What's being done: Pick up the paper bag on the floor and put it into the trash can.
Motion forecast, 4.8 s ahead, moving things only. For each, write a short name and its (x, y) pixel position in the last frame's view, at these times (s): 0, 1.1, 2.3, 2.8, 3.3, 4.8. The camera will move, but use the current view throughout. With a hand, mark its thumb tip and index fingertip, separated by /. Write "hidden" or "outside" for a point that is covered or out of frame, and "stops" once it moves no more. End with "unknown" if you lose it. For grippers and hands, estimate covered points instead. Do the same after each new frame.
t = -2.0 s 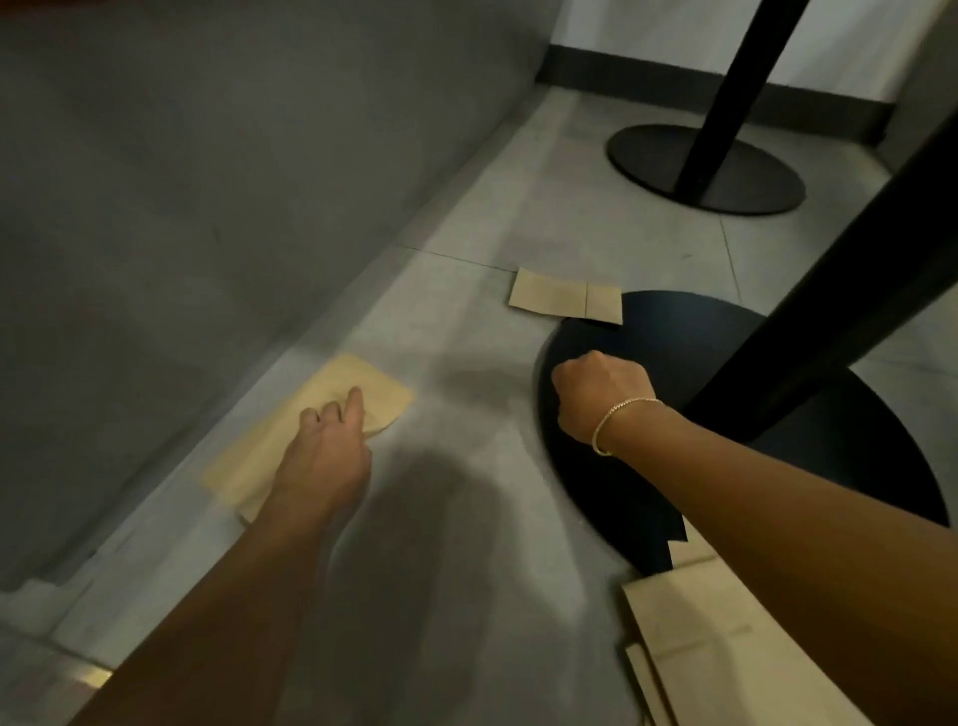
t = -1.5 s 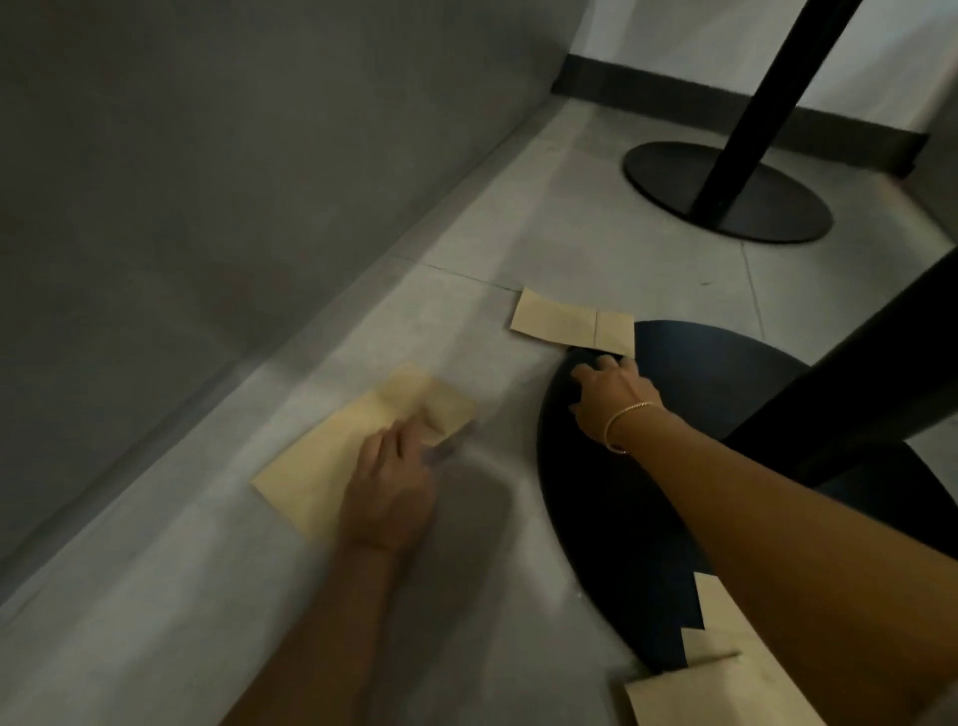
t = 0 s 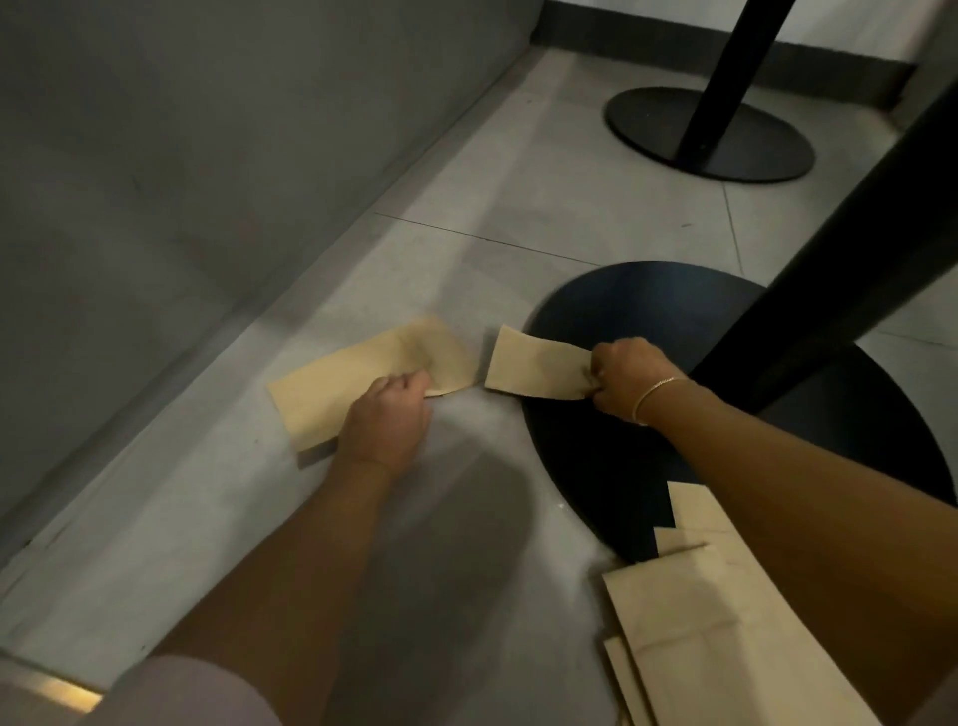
brown paper bag: (371, 383) outside hidden hidden hidden hidden
brown paper bag: (689, 636) (689, 636) (689, 636) (689, 636) (660, 628) outside
left hand: (420, 413)/(409, 422) (956, 586)/(944, 588) unknown

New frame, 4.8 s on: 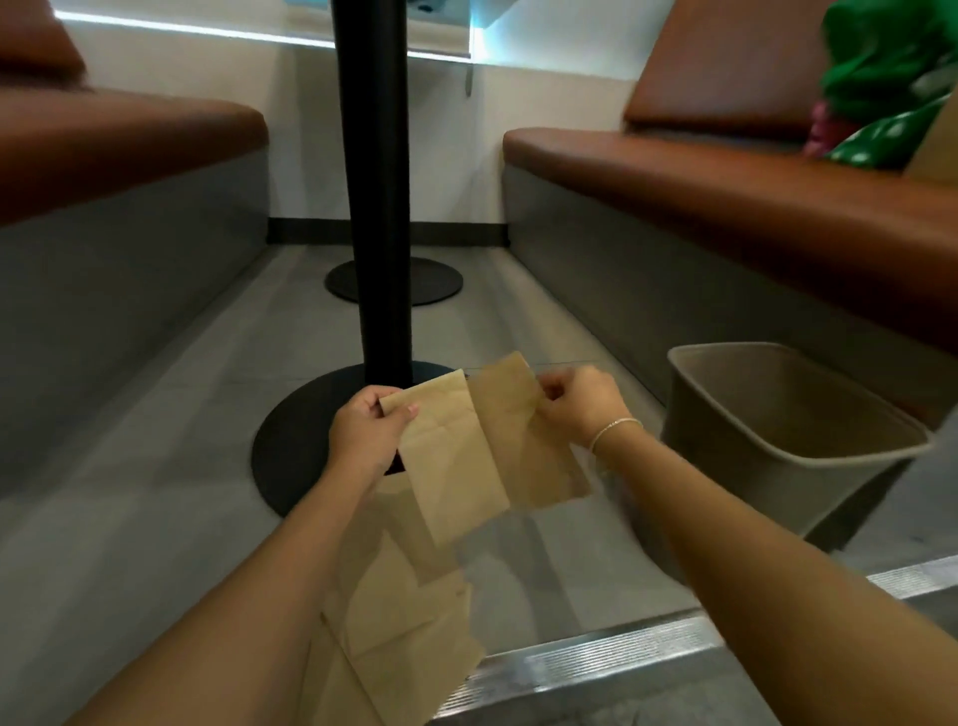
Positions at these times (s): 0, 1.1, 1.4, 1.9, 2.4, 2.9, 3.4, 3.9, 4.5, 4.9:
brown paper bag: (448, 457) (752, 410) (741, 416) (741, 416) (741, 416) (741, 416) (741, 416) hidden hidden hidden
brown paper bag: hidden hidden hidden (394, 590) (384, 566) (481, 459) (559, 392) (777, 388) (841, 423) hidden
brown paper bag: hidden hidden hidden hidden hidden hidden (379, 603) (506, 392) (751, 277) (880, 420)
left hand: (414, 402)/(412, 395) (585, 377)/(569, 361) (423, 477)/(401, 460) (422, 564)/(354, 513) (402, 536)/(355, 498) (476, 467)/(444, 452) (386, 574)/(370, 520) (497, 376)/(488, 357) (623, 292)/(585, 252) (451, 448)/(434, 428)
right hand: (548, 392)/(526, 387) (785, 345)/(795, 315) (607, 351)/(606, 319) (524, 438)/(515, 404) (503, 454)/(498, 419) (489, 446)/(483, 441) (578, 389)/(559, 379) (788, 326)/(830, 286) (847, 265)/(803, 243) (729, 364)/(754, 317)

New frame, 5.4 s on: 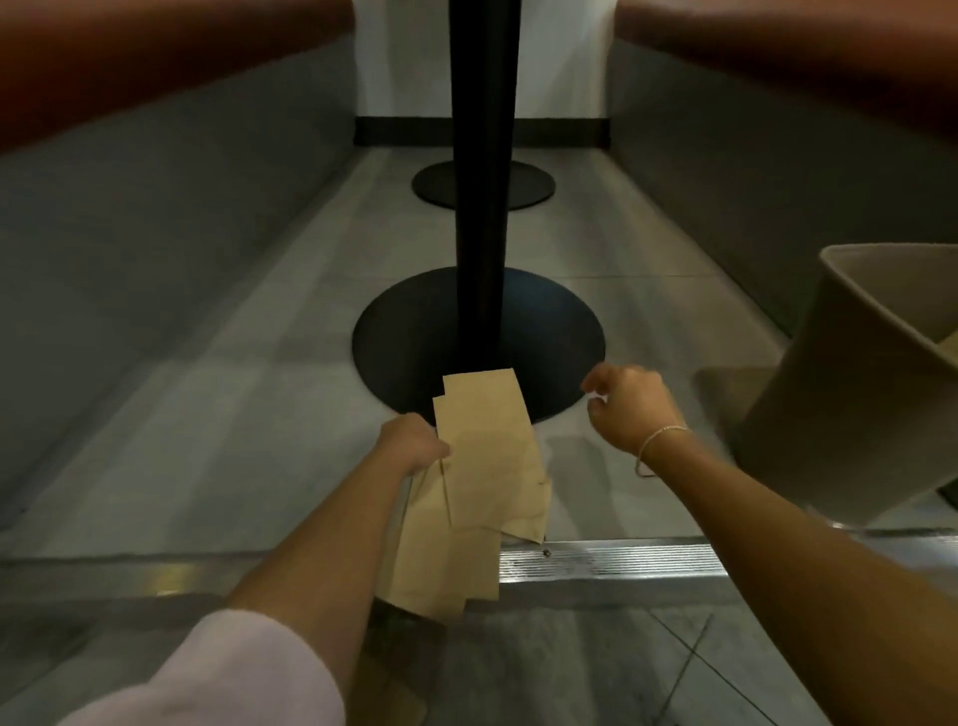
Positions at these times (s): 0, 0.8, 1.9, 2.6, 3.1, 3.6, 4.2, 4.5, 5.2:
brown paper bag: (493, 439) (493, 439) (524, 399) (801, 190) outside hidden hidden hidden hidden
brown paper bag: (457, 472) (467, 475) (493, 447) (507, 372) (613, 296) (808, 241) outside hidden hidden
left hand: (450, 447)/(442, 454) (473, 470)/(442, 439) (464, 465)/(452, 449) (479, 397)/(471, 382) (572, 323)/(561, 301) (725, 280)/(719, 258) (510, 434)/(489, 425) (501, 464)/(478, 441) (493, 513)/(438, 447)
right hand: (595, 396)/(583, 380) (559, 449)/(554, 437) (556, 438)/(548, 435) (869, 280)/(859, 262) outside (830, 260)/(824, 235) outside (931, 259)/outside (656, 374)/(670, 331)

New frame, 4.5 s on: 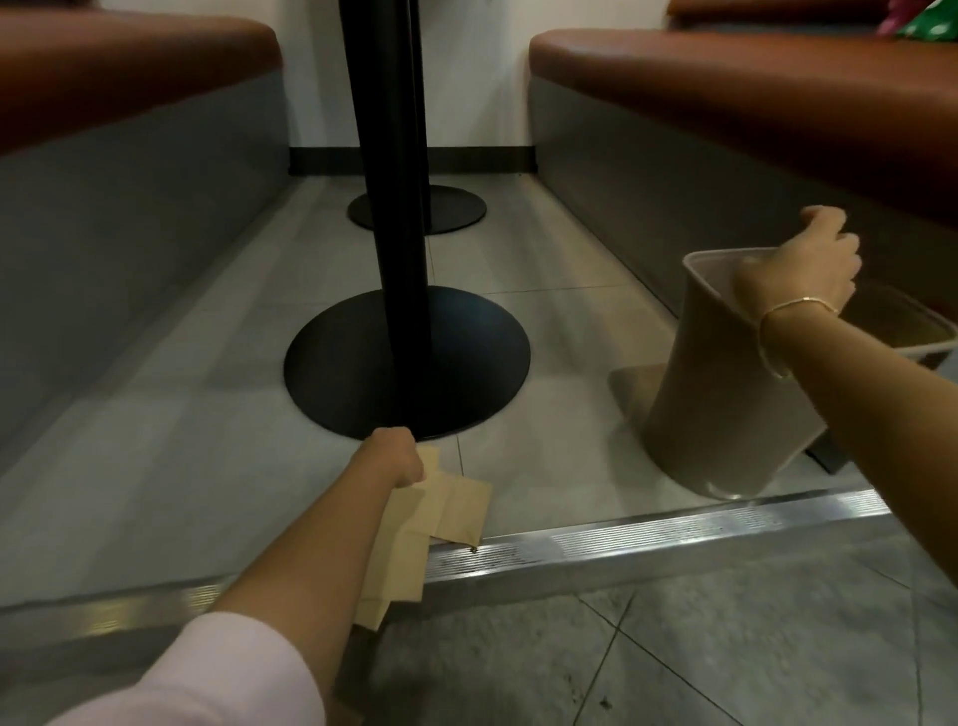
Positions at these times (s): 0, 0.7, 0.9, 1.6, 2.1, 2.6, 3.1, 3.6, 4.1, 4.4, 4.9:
brown paper bag: (446, 506) (446, 506) (446, 506) (486, 434) (515, 422) (536, 396) (828, 165) hidden hidden hidden hidden
brown paper bag: (401, 542) (401, 542) (401, 542) (393, 522) (396, 517) (412, 522) (490, 303) (680, 204) (830, 229) hidden hidden
brown paper bag: (371, 611) (371, 611) (371, 611) (371, 611) (371, 611) (371, 611) (371, 611) (371, 611) (371, 611) (371, 611) (359, 537)
left hand: (425, 471)/(404, 451) (422, 520)/(368, 462) (419, 521)/(369, 479) (408, 488)/(353, 458) (397, 507)/(346, 467) (377, 488)/(357, 473) (491, 297)/(477, 283) (628, 214)/(618, 208) (441, 380)/(430, 368) (355, 426)/(346, 414) (315, 475)/(308, 459)
right hand: (746, 260)/(814, 209) (555, 374)/(566, 334) (551, 375)/(560, 336) (501, 419)/(500, 417) (535, 404)/(530, 405) (562, 378)/(553, 380) (838, 169)/(859, 156) (708, 232)/(691, 212) (879, 203)/(898, 182) (634, 261)/(659, 221) (431, 488)/(464, 450)

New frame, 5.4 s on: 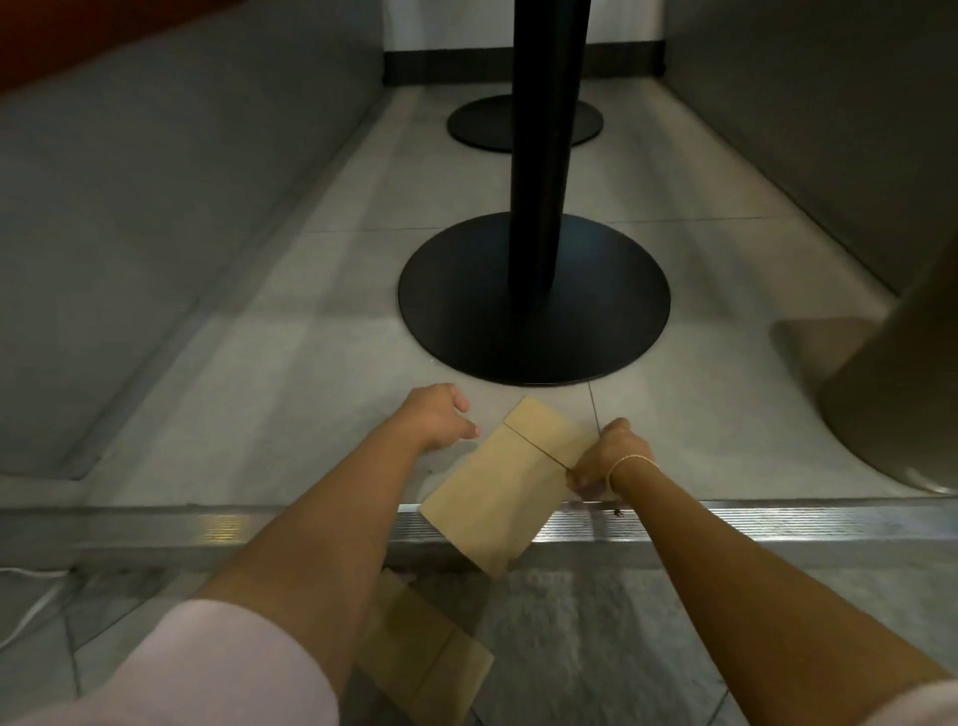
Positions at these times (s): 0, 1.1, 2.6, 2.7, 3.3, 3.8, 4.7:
brown paper bag: (509, 485) (416, 421) (516, 379) (580, 362) hidden hidden hidden
brown paper bag: (419, 653) (419, 653) (668, 330) (863, 154) hidden hidden hidden
left hand: (480, 428)/(464, 406) (409, 347)/(404, 342) (491, 293)/(483, 291) (528, 275)/(518, 275) (847, 143)/(845, 142) (829, 210)/(808, 197) unknown
right hand: (570, 482)/(602, 439) (427, 543)/(429, 547) (706, 322)/(701, 315) (917, 184)/(901, 181) outside outside unknown

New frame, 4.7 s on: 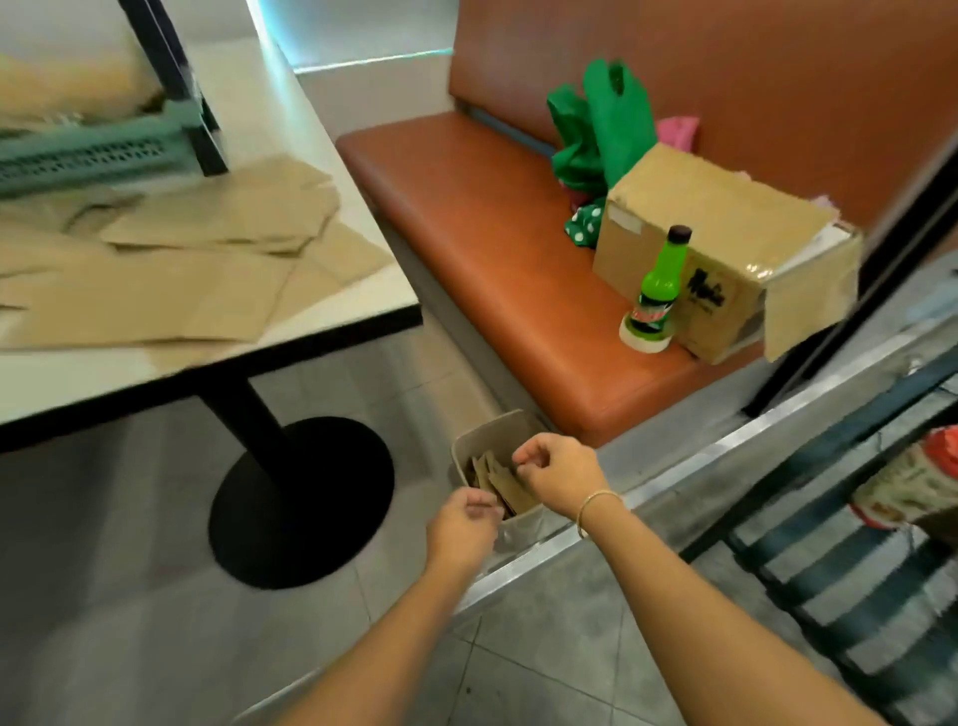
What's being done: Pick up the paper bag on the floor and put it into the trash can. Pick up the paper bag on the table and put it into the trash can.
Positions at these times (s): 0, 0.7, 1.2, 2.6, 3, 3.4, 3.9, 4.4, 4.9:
brown paper bag: (217, 214) (217, 214) (217, 214) (194, 175) (128, 135) (121, 165) (99, 153) (124, 38) (314, 25)
brown paper bag: (277, 180) (277, 180) (277, 180) (277, 180) (277, 180) (291, 199) (267, 180) (332, 20) (492, 261)
left hand: (491, 509)/(496, 504) (276, 346)/(269, 341) (57, 223)/(51, 223) (151, 182)/(124, 203) (156, 170)/(137, 182) (88, 164)/(91, 164) (69, 163)/(67, 156) (109, 41)/(104, 36) (304, 30)/(290, 28)
right hand: (524, 464)/(511, 464) (358, 276)/(337, 265) (233, 217)/(222, 208) (228, 210)/(253, 177) (112, 148)/(172, 158) (267, 191)/(315, 184) (270, 174)/(280, 178) (364, 35)/(370, 29) (517, 261)/(516, 263)

